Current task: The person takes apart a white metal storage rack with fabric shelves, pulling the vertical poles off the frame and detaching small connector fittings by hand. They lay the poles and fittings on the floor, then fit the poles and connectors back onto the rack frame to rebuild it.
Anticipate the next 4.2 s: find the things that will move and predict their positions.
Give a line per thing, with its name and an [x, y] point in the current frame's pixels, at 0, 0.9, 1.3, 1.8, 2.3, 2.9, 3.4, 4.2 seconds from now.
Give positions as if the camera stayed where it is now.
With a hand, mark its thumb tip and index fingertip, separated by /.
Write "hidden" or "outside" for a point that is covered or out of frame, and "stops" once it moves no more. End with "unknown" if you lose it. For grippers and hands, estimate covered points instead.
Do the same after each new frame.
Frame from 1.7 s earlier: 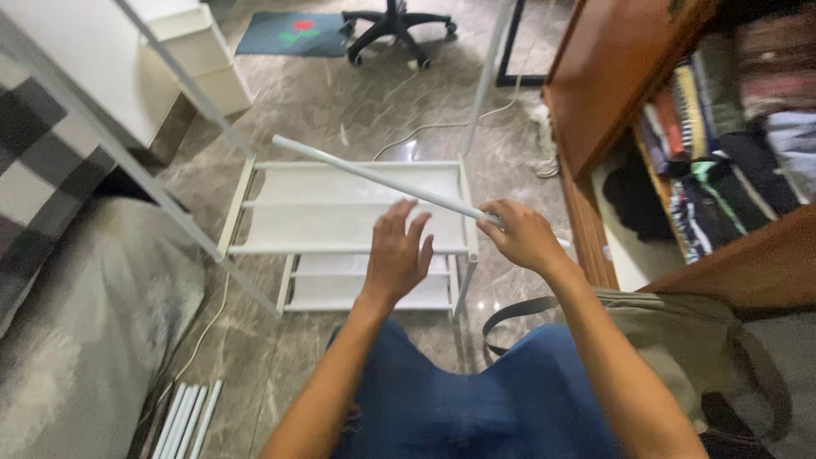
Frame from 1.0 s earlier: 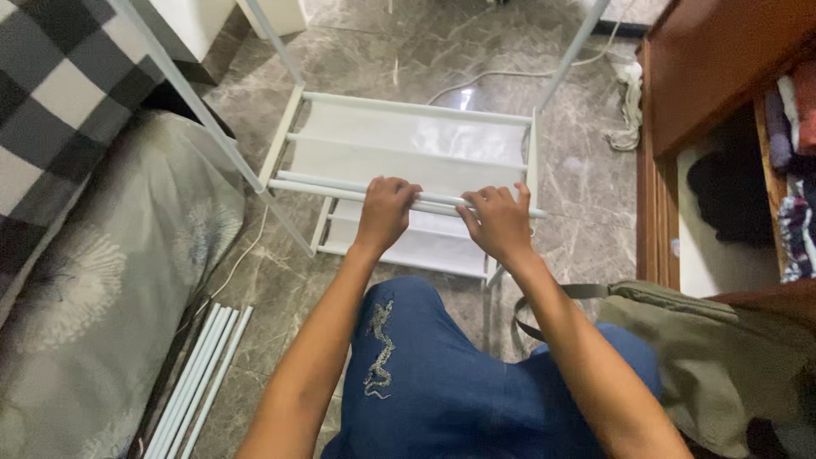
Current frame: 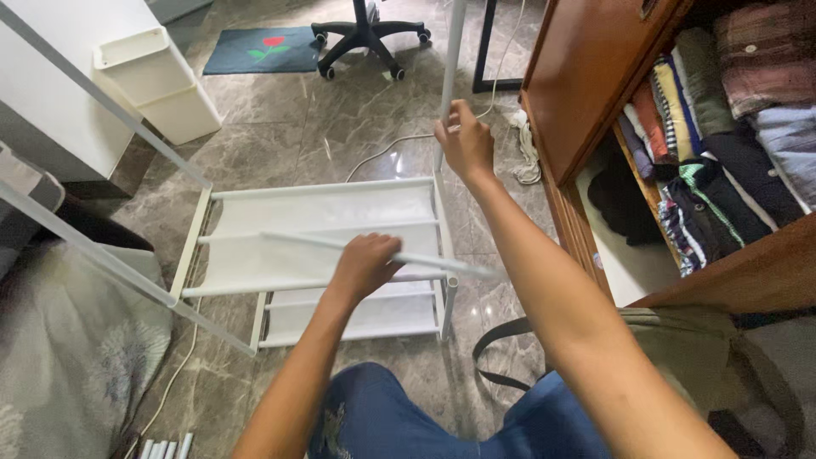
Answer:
long white pole: [383, 254] [429, 216] [430, 213] [416, 215] [375, 209] [330, 321] outside outside
long white pole: [453, 64] [478, 35] [454, 17] [446, 114] [414, 228] outside outside outside
left hand: [403, 262]/[396, 251] [458, 224]/[461, 202] [455, 223]/[456, 200] [456, 219]/[462, 200] [438, 221]/[434, 206] [278, 319]/[264, 308] outside outside
right hand: [429, 107]/[442, 97] [433, 73]/[431, 113] outside/[449, 28] [478, 142]/[484, 145] [487, 232]/[493, 217] [473, 321]/[479, 294] [569, 449]/[586, 411] outside

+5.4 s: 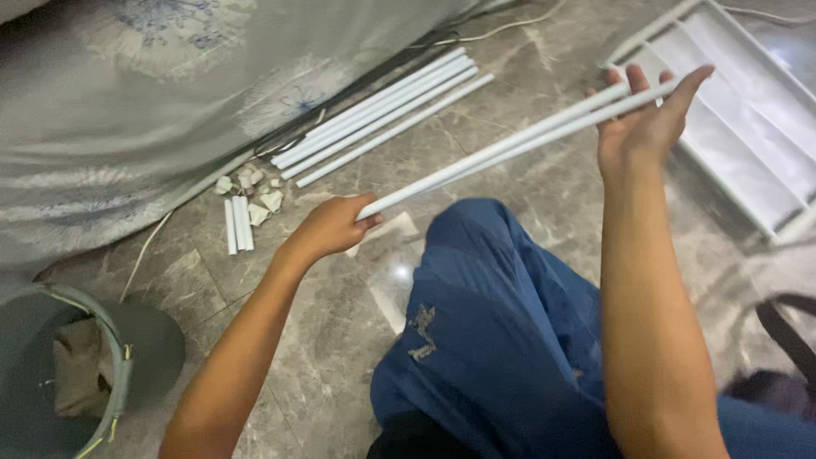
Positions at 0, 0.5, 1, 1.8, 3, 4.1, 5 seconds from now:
white metal rack with fabric shelves: [733, 121] [733, 121] [733, 121] [733, 121] outside outside outside
long white pole: [529, 145] [478, 125] [417, 136] [407, 131] [412, 146] stops
long white pole: [500, 149] [470, 124] [414, 135] [398, 129] stops
left hand: [382, 217]/[379, 209] [392, 180]/[389, 174] [375, 175]/[368, 164] [404, 152]/[414, 127] outside unknown
right hand: [721, 71]/[682, 66] [544, 86]/[566, 79] [493, 96]/[501, 88] [614, 103]/[626, 73] outside unknown

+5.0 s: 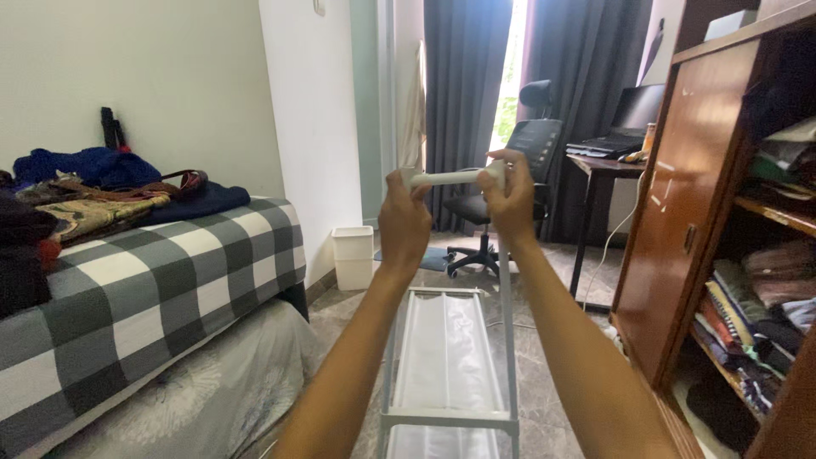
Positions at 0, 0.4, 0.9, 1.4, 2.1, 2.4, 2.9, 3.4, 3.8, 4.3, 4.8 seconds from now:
short white tube: [451, 177] [461, 176] [457, 172] [449, 159] outside outside outside outside outside outside outside
white plastic corner connector: [411, 179] [417, 175] [409, 170] [403, 156] outside outside outside outside outside outside outside
white plastic corner connector: [493, 172] [507, 173] [503, 169] [494, 156] outside outside outside outside outside outside outside
left hand: [424, 182]/[407, 175] [431, 180]/[413, 174] [425, 179]/[407, 169] [418, 152]/[405, 153] outside outside outside outside outside outside outside
right hand: [482, 174]/[492, 158] [496, 178]/[500, 176] [492, 173]/[497, 170] [489, 159]/[489, 154] outside outside outside outside outside outside outside

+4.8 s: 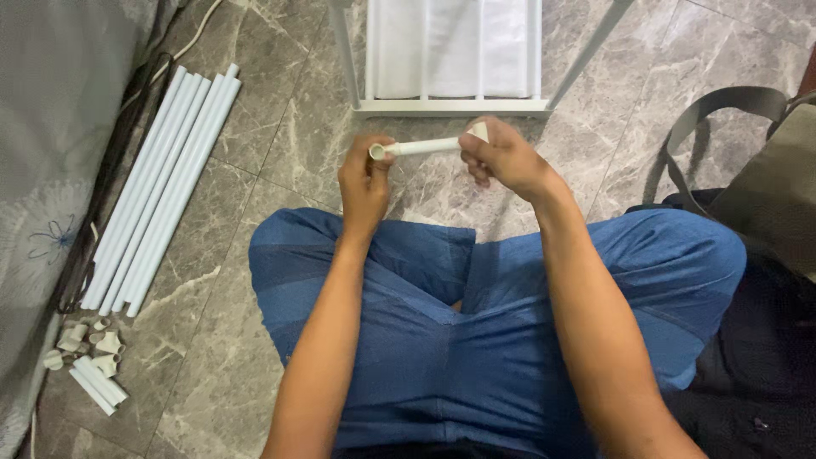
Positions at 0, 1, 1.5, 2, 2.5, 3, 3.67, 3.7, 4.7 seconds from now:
short white tube: [427, 147] [430, 143] [414, 146] [422, 138] [402, 129] [503, 60] [419, 127] [415, 130] [427, 151]
white plastic corner connector: [380, 152] [380, 151] [364, 150] [366, 144] [349, 142] [305, 142] [375, 164] [373, 163] [377, 169]
white plastic corner connector: [476, 134] [482, 127] [468, 139] [476, 122] [454, 115] [545, 98] [461, 139] [462, 139] [474, 147]
left hand: [387, 147]/[389, 144] [390, 149]/[393, 145] [367, 136]/[376, 151] [373, 142]/[382, 142] [355, 135]/[365, 142] [304, 133]/[325, 139] [392, 151]/[379, 138] [392, 148]/[376, 132] [404, 158]/[398, 149]
right hand: [460, 135]/[467, 143] [467, 125]/[471, 139] [448, 148]/[446, 125] [467, 129]/[458, 133] [466, 140]/[453, 106] [514, 106]/[516, 101] [452, 148]/[441, 139] [455, 149]/[443, 136] [470, 132]/[456, 144]

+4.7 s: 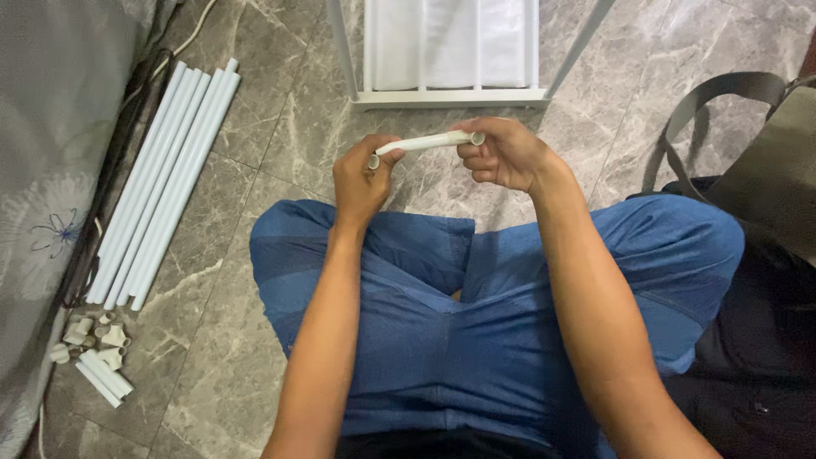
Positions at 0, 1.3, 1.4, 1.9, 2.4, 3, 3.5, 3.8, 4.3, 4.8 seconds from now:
short white tube: [425, 142] [436, 119] [434, 120] [425, 131] [433, 167] [431, 172] [422, 204] [431, 146] [433, 171] [358, 177]
white plastic corner connector: [375, 161] hidden hidden [381, 143] stops
white plastic corner connector: [472, 138] [476, 120] [476, 122] [466, 129] [460, 164] [458, 169] [456, 174] [471, 141] [463, 154] [504, 110]
left hand: [402, 149]/[396, 140] [396, 152]/[394, 136] [395, 152]/[397, 137] [393, 138]/[382, 102] [445, 169]/[439, 164] [435, 172]/[435, 169] [452, 203]/[431, 196] [424, 142]/[423, 144] [442, 173]/[441, 169] [386, 149]/[371, 169]
right hand: [467, 122]/[454, 135] [462, 128]/[461, 114] [462, 129]/[460, 114] [452, 136]/[450, 126] [449, 124]/[451, 164] [444, 126]/[448, 150] [451, 137]/[465, 152] [481, 93]/[459, 138] [465, 113]/[473, 132] [527, 72]/[516, 95]

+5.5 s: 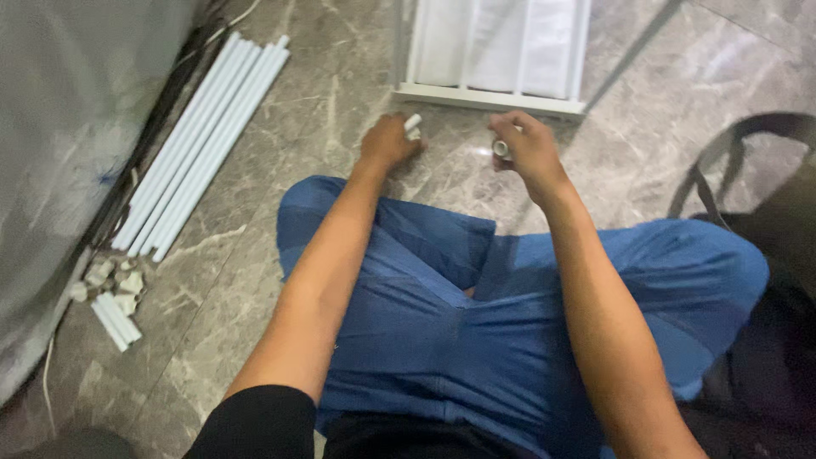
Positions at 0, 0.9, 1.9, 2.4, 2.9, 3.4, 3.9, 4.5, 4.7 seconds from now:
white metal rack with fabric shelves: [497, 48] [497, 48] [497, 48] [497, 48] [497, 48] [497, 48] [497, 48] outside outside
short white tube: [405, 128] [109, 309] [123, 295] [93, 298] [53, 319] [57, 309] [27, 345] hidden hidden
white plastic corner connector: [414, 134] [147, 291] [138, 292] [138, 292] [138, 292] [138, 292] hidden hidden hidden
white plastic corner connector: [501, 149] [446, 130] [179, 261] [157, 274] [159, 276] [159, 276] hidden hidden hidden
left hand: [428, 143]/[412, 120] [154, 278]/[136, 295] [184, 264]/[171, 267] [144, 275]/[121, 286] [83, 305]/[73, 303] [84, 288]/[73, 283] [176, 68]/[173, 52] outside outside
right hand: [495, 120]/[492, 130] [430, 125]/[427, 126] [219, 222]/[219, 225] [223, 226]/[222, 231] [226, 230]/[225, 235] [222, 227]/[220, 233] [341, 0]/outside outside outside

